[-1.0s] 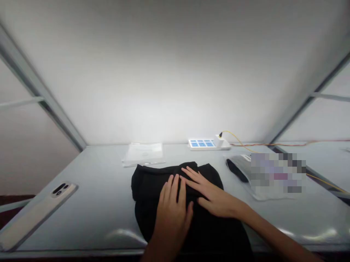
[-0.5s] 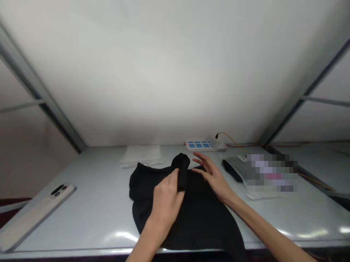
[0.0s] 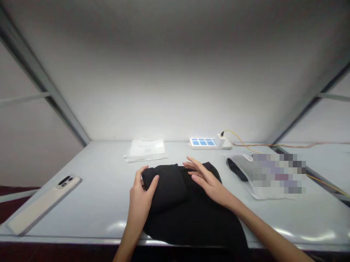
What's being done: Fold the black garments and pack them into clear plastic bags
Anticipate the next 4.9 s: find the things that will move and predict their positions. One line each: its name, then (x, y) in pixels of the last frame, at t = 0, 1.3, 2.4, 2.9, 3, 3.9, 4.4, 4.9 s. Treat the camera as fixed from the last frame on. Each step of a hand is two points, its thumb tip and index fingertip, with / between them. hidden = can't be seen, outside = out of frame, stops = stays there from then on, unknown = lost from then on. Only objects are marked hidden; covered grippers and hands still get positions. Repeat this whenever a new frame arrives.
black garment: (165, 186) (172, 175) (108, 168) (176, 185) (179, 178) (177, 163) (181, 161) (179, 156)
clear plastic bag: (147, 148) (147, 148) (145, 147) (168, 156) (169, 152) (180, 145) (182, 148) (184, 148)
left hand: (157, 174)/(149, 167) (169, 186)/(163, 163) (117, 173)/(103, 164) (169, 191)/(175, 193) (168, 183)/(176, 185) (167, 162)/(175, 154) (175, 162)/(179, 155) (171, 158)/(175, 146)

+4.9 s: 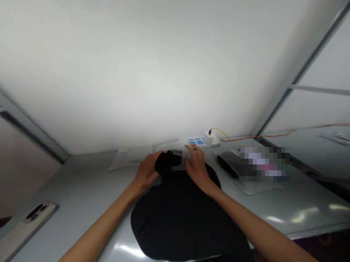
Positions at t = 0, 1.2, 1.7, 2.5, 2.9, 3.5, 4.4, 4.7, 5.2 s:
black garment: (168, 162) (175, 165) (168, 168) (174, 162) (176, 163) (173, 166) (175, 159) (173, 161) (173, 162)
left hand: (160, 165)/(164, 151) (171, 173)/(175, 157) (152, 172)/(159, 163) (160, 173)/(165, 171) (158, 173)/(165, 169) (160, 171)/(163, 165) (171, 162)/(176, 160) (172, 164)/(173, 156) (171, 164)/(171, 160)
right hand: (188, 158)/(185, 146) (186, 159)/(181, 149) (167, 174)/(165, 153) (169, 160)/(171, 145) (182, 159)/(175, 148) (179, 173)/(175, 150) (182, 160)/(178, 158) (180, 161)/(178, 163) (179, 164)/(180, 169)

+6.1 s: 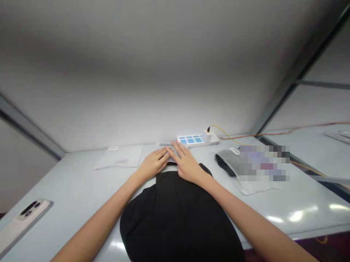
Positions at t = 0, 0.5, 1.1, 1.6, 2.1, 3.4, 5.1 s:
black garment: (171, 160) (172, 157) (162, 160) (165, 142) (229, 165) stops
clear plastic bag: (170, 151) (171, 153) (167, 155) (174, 144) (248, 169) (247, 166) (247, 166)
left hand: (166, 161)/(170, 153) (166, 165)/(169, 152) (190, 211)/(207, 196) (198, 233)/(207, 208) (198, 232)/(206, 205) (110, 240)/(120, 225) (154, 228)/(160, 234)
right hand: (181, 165)/(168, 149) (175, 171)/(167, 156) (172, 162)/(156, 154) (178, 149)/(171, 135) (238, 170)/(236, 157) (219, 227)/(214, 224) (203, 251)/(191, 220)

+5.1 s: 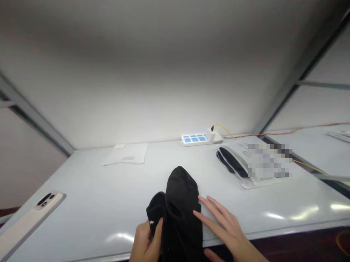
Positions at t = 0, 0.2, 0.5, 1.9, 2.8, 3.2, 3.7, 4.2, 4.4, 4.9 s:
black garment: (179, 215) (181, 211) (184, 209) (185, 212) (181, 221) (166, 203) (149, 181) (163, 164) (165, 172) (165, 174)
clear plastic bag: (127, 154) (127, 154) (127, 154) (127, 154) (127, 154) (125, 154) (145, 156) (166, 148) (167, 150) (160, 151)
left hand: (162, 220)/(166, 226) (170, 215)/(169, 213) (166, 214)/(166, 194) (180, 199)/(184, 183) (195, 252)/(186, 205) unknown
right hand: (207, 242)/(196, 213) (189, 242)/(190, 207) (196, 216)/(203, 193) (194, 217)/(195, 193) (190, 208)/(189, 189) (136, 163)/(135, 160) (158, 160)/(157, 160) (175, 157)/(171, 156) (176, 162)/(172, 161) (173, 162)/(170, 162)

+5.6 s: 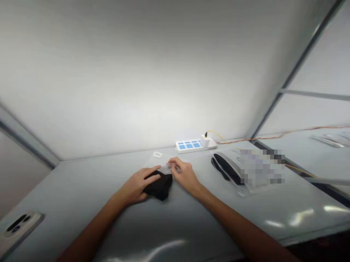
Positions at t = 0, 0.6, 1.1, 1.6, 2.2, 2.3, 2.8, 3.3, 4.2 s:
black garment: (159, 184) (157, 182) (156, 176) (157, 174) (159, 172) (156, 171) (161, 169) (162, 165) (164, 167)
clear plastic bag: (160, 162) (154, 161) (153, 163) (158, 165) (159, 166) (157, 164) (160, 164) (162, 164) (166, 169)
left hand: (146, 188)/(162, 177) (143, 186)/(159, 175) (144, 176)/(157, 169) (148, 173)/(153, 168) (146, 178)/(156, 167) (139, 177)/(154, 165) (152, 176)/(161, 171) (141, 174)/(156, 161) (162, 158)/(163, 152)
right hand: (173, 165)/(167, 163) (174, 172)/(165, 164) (172, 170)/(163, 164) (168, 179)/(155, 168) (174, 175)/(165, 160) (172, 178)/(161, 162) (165, 172)/(162, 161) (180, 171)/(169, 157) (167, 163)/(164, 158)

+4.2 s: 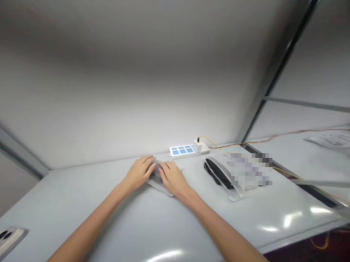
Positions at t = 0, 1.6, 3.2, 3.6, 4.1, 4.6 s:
black garment: (157, 175) (236, 170) (229, 173) stops
clear plastic bag: (159, 178) (241, 168) (239, 171) stops
left hand: (155, 167)/(157, 160) (146, 172)/(151, 170) (153, 175)/(153, 170) (156, 182)/(164, 175) (155, 181)/(157, 167) (154, 181)/(157, 168)
right hand: (159, 172)/(157, 166) (235, 155)/(230, 150) (174, 203)/(164, 185) (158, 178)/(151, 166) (157, 182)/(155, 167) unknown

